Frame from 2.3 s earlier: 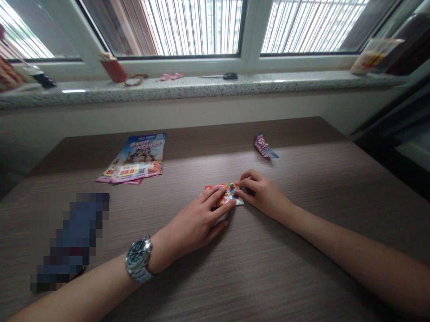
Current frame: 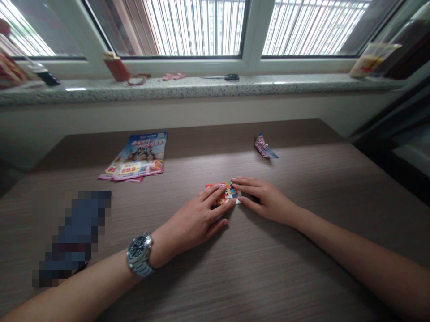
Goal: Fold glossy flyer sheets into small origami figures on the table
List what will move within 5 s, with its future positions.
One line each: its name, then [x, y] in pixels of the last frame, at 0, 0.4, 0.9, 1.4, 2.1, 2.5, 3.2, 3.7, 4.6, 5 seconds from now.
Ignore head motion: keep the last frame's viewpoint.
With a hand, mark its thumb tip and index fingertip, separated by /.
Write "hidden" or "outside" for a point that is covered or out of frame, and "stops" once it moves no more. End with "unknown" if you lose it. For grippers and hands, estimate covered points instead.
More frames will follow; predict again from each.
left hand: [227, 221]/[237, 202] [226, 221]/[237, 202] [226, 222]/[238, 201] [218, 223]/[234, 203] [206, 223]/[223, 206] [204, 220]/[221, 207] [214, 215]/[227, 203] [219, 220]/[227, 203] [219, 207]/[226, 196] [220, 207]/[225, 196]

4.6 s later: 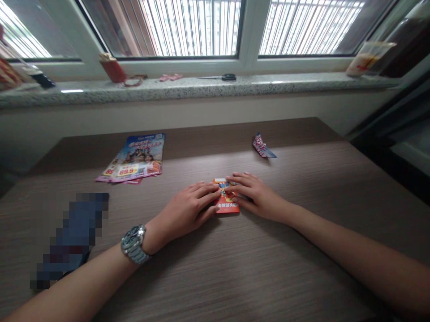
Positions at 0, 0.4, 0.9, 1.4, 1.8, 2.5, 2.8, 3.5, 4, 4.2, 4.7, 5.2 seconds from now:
small orange and white folded flyer: [226, 195] [227, 196] [227, 195] [226, 195] [225, 195] [226, 195] [226, 195] [226, 195] [222, 196] [217, 196] [218, 193] [215, 191]
right hand: [235, 199]/[224, 192] [237, 190]/[235, 189] [236, 194]/[237, 194] [236, 205]/[239, 203] [238, 216]/[240, 212] [236, 194]/[237, 195] [236, 188]/[238, 190] [234, 175]/[236, 177] [232, 183]/[233, 182] [229, 192]/[233, 190] [230, 194]/[229, 193] [224, 182]/[225, 182]

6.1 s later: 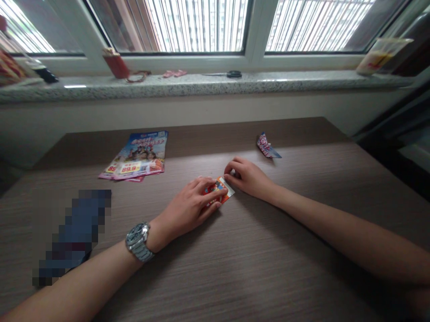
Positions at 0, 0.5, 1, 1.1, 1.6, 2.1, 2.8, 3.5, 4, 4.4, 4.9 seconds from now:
right hand: [227, 176]/[227, 177] [231, 186]/[231, 185] [233, 180]/[233, 180] [233, 179]/[234, 179] [233, 181]/[234, 181] [234, 195]/[237, 195] [238, 216]/[242, 214] [233, 179]/[234, 180] [234, 194]/[236, 193] [237, 211]/[240, 211] [239, 200]/[229, 192]

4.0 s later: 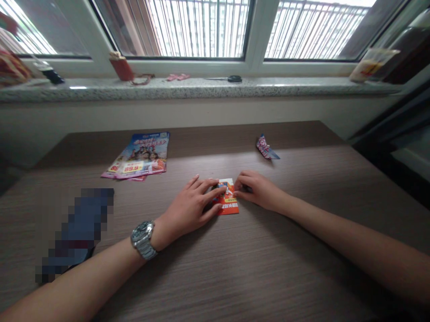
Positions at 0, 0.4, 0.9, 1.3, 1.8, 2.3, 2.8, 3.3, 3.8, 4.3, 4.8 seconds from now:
small orange and white folded flyer: [227, 196] [225, 196] [224, 196] [222, 196] [221, 185] [218, 185] [219, 184] [218, 184] [218, 185] [217, 178] [221, 177]
left hand: [221, 206]/[229, 190] [220, 205]/[228, 190] [215, 205]/[227, 189] [214, 204]/[229, 194] [222, 212]/[229, 193] [223, 214]/[233, 194] [223, 213]/[233, 195] [223, 212]/[232, 195] [223, 213]/[232, 195] [217, 203]/[224, 191] [220, 210]/[229, 194]
right hand: [234, 193]/[237, 192] [237, 209]/[241, 209] [239, 198]/[230, 191] [239, 200]/[227, 189] [238, 205]/[228, 194] [240, 199]/[232, 194] [239, 186]/[234, 185] [231, 176]/[230, 175] [230, 180]/[226, 176] [234, 183]/[229, 179] [237, 203]/[226, 190]

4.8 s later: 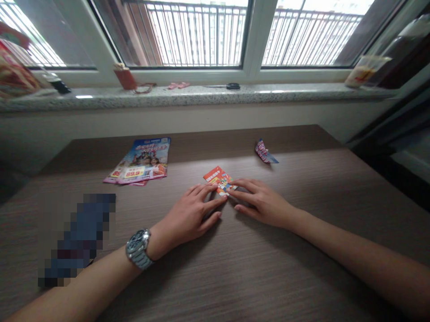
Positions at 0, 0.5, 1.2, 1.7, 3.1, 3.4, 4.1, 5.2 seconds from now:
left hand: [220, 214]/[229, 198] [219, 215]/[229, 199] [219, 216]/[230, 199] [219, 216]/[227, 198] [219, 210]/[225, 194] [219, 209]/[224, 194] [219, 207]/[222, 198] [216, 202]/[223, 195]
right hand: [237, 207]/[226, 194] [243, 199]/[231, 190] [244, 194]/[232, 186] [245, 196]/[234, 189] [240, 207]/[229, 197] [239, 207]/[228, 198] [239, 211]/[227, 203] [240, 210]/[229, 205]

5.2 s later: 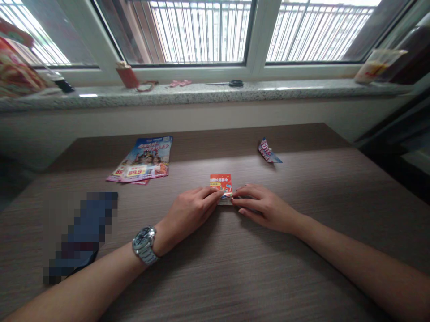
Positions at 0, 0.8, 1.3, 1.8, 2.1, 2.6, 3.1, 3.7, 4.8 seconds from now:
left hand: [218, 203]/[224, 195] [207, 193]/[211, 191] [212, 202]/[222, 192] [217, 205]/[224, 194] [221, 212]/[228, 199] [224, 220]/[234, 204] [224, 221]/[238, 208] [224, 220]/[234, 204] [225, 220]/[233, 204]
right hand: [241, 212]/[231, 206] [242, 209]/[235, 208] [243, 209]/[235, 208] [244, 206]/[232, 199] [244, 203]/[237, 201] [244, 200]/[236, 197] [239, 196]/[231, 189] [242, 206]/[231, 197] [240, 208]/[228, 194]

